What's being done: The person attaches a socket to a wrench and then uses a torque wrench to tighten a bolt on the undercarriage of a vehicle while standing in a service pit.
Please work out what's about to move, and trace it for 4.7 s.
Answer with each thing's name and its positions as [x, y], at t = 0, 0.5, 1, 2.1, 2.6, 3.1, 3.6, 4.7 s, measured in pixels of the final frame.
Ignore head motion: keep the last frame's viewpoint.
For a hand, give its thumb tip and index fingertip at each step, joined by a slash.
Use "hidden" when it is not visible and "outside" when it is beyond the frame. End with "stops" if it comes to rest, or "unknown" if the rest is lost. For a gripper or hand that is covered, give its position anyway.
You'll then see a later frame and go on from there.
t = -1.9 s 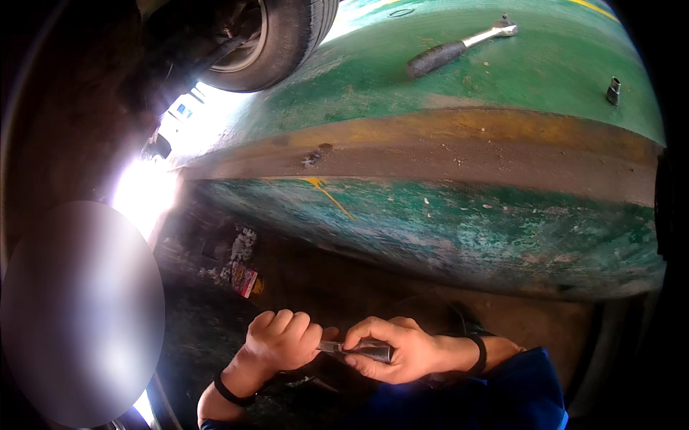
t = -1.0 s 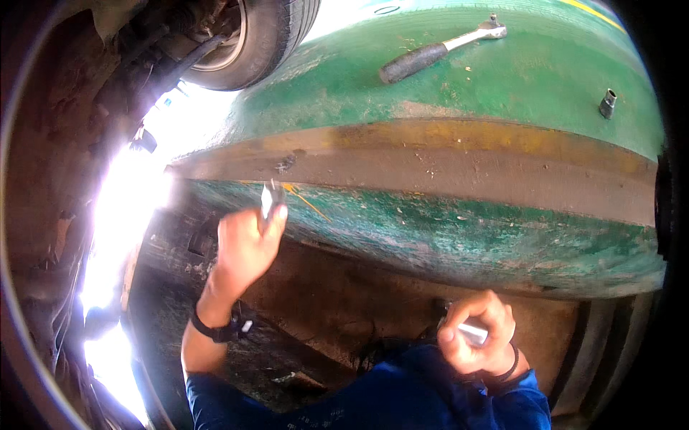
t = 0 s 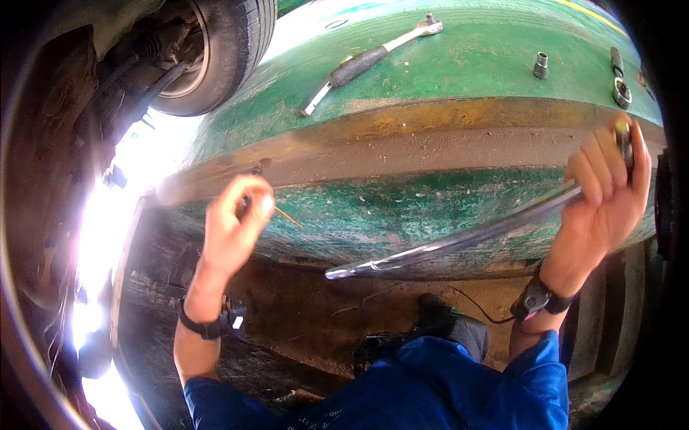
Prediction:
long chrome torque wrench: [484, 231] [376, 173] [289, 168] [270, 267] [278, 292] [200, 242] [222, 123] [136, 151]
left hand: [273, 200]/[269, 192] [313, 328]/[297, 329] [349, 339]/[338, 327] [159, 248]/[186, 226] [177, 257]/[192, 273] [87, 193]/[90, 176] [169, 264]/[131, 231] [216, 312]/[189, 284]
right hand: [638, 134]/[626, 134] outside [303, 316]/[308, 321] [375, 311]/[393, 309] [383, 317]/[394, 307] [352, 323]/[365, 319] [289, 274]/[306, 279] [180, 274]/[222, 270]

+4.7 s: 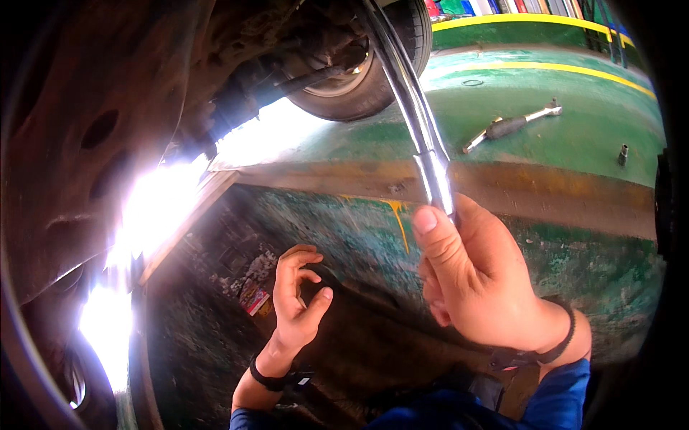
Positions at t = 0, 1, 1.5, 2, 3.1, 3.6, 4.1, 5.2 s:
long chrome torque wrench: [412, 107] [400, 117] [425, 117] [428, 105] [438, 107] [445, 103] [442, 108] [438, 96]
left hand: [329, 290]/[315, 254] [341, 303]/[329, 264] [371, 303]/[370, 242] [431, 269]/[418, 230] [508, 219]/[460, 191] [498, 212]/[459, 185] [493, 203]/[457, 181] [491, 193]/[457, 173]
right hand: [420, 214]/[424, 233] [391, 212]/[409, 235] [419, 195]/[435, 227] [426, 188]/[443, 207] [435, 171]/[456, 195] [443, 164]/[463, 188] [437, 162]/[458, 185] [442, 157]/[462, 179]

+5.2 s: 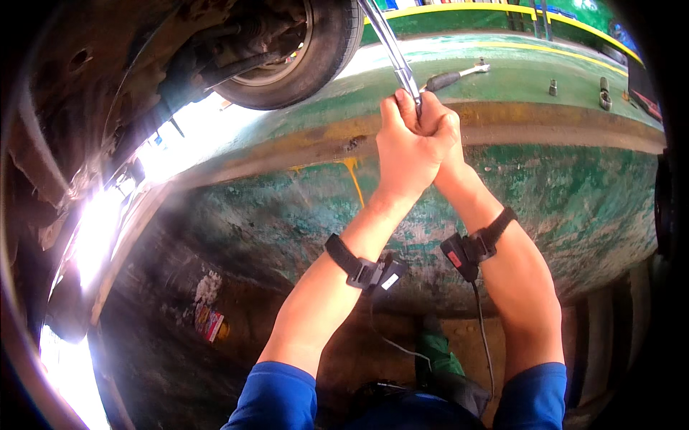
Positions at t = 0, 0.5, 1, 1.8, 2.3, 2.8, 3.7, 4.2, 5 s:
long chrome torque wrench: [390, 45] [388, 40] [388, 35] [372, 33] [367, 37] [374, 33] outside [350, 28] [218, 31]
left hand: [450, 119]/[414, 110] [449, 121]/[415, 108] [447, 112]/[412, 98] [427, 108]/[399, 100] [391, 119]/[383, 104] [409, 113]/[403, 84] [279, 137]/[384, 18] [326, 114]/[387, 90] [294, 231]/[197, 139]
right hand: [397, 98]/[417, 118] [397, 99]/[415, 116] [399, 92]/[417, 109] [384, 99]/[392, 109] [377, 120]/[393, 124] [384, 122]/[398, 119] [418, 73]/[455, 85] [356, 132]/[394, 136] [186, 203]/[206, 193]

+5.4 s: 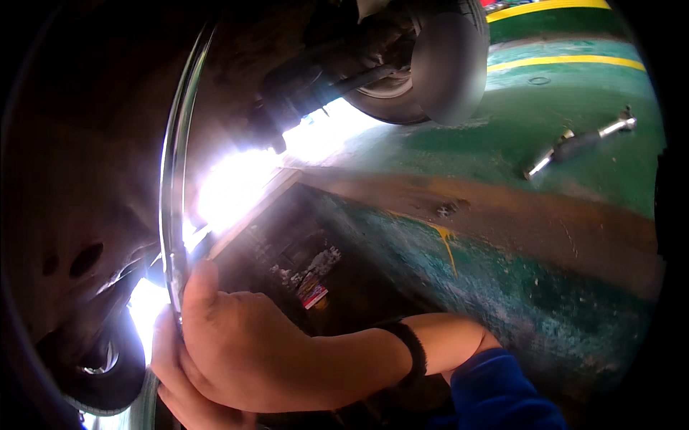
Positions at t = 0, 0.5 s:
long chrome torque wrench: [172, 188] [175, 142]
left hand: [235, 349]/[171, 307] [191, 348]/[168, 324]
right hand: [181, 336]/[196, 279] [152, 188]/[182, 176]

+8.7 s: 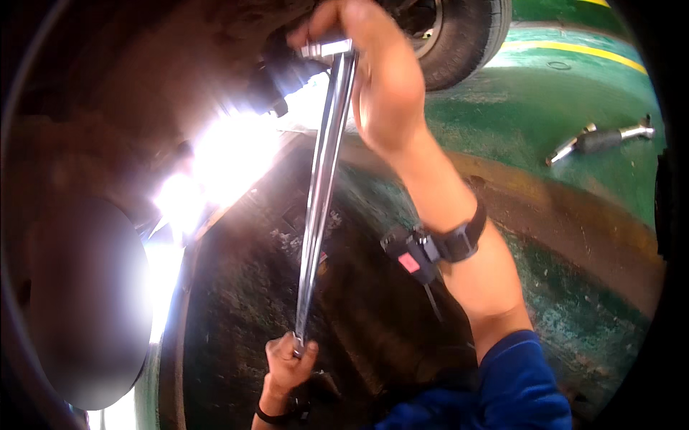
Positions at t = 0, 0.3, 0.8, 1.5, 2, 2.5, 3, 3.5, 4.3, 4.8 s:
long chrome torque wrench: [323, 188] [364, 308] [393, 354] [336, 340] [321, 322] [347, 316] [350, 306] [356, 299] [354, 296] [344, 289]
left hand: [314, 340]/[303, 352] [348, 368]/[344, 370] [396, 381]/[408, 391] [338, 351]/[357, 356] [331, 334]/[347, 338] [353, 311]/[366, 314] [371, 297]/[382, 302] [377, 297]/[384, 302] [371, 294]/[371, 315] [357, 285]/[369, 288]

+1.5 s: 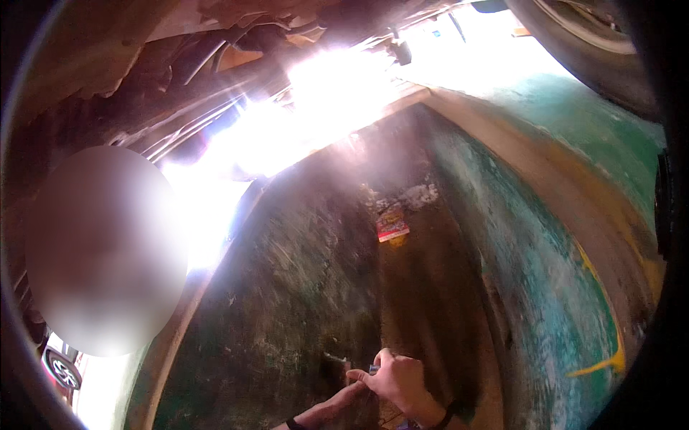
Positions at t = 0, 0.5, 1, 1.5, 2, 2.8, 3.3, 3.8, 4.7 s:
long chrome torque wrench: [372, 371] [368, 337] [401, 336] [411, 334] [422, 329] [422, 330] [416, 320] [405, 305] [381, 303]
left hand: [367, 378]/[384, 390] [372, 352]/[387, 361] [411, 330]/[422, 340] [439, 329]/[446, 340] [445, 332]/[449, 341] [441, 328]/[426, 351] [432, 316]/[444, 327] [421, 297]/[431, 314] [391, 292]/[390, 315]
right hand: [349, 374]/[381, 367] [346, 340]/[374, 330] [386, 335]/[398, 324] [377, 330]/[394, 330] [392, 322]/[406, 329] [388, 328]/[407, 326] [382, 327]/[399, 318] [375, 312]/[393, 303] [365, 309]/[384, 297]

